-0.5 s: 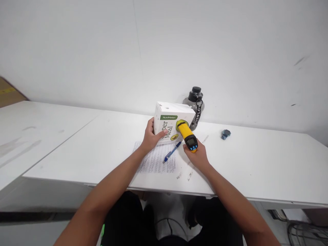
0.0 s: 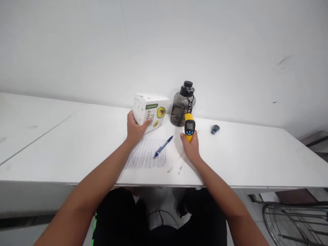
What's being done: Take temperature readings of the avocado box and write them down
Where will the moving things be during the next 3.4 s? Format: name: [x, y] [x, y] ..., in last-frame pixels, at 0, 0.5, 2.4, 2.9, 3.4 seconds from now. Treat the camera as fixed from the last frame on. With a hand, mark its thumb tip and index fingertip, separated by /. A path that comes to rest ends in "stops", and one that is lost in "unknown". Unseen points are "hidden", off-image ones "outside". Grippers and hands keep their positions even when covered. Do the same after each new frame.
yellow infrared thermometer: [190, 126] [192, 125] [189, 133] [189, 137] [189, 137]
blue pen: [163, 146] [163, 146] [163, 146] [163, 146] [183, 154]
right hand: [182, 133]/[185, 131] [184, 131]/[188, 128] [187, 141]/[192, 132] [172, 145]/[168, 142] [167, 149]/[168, 157]

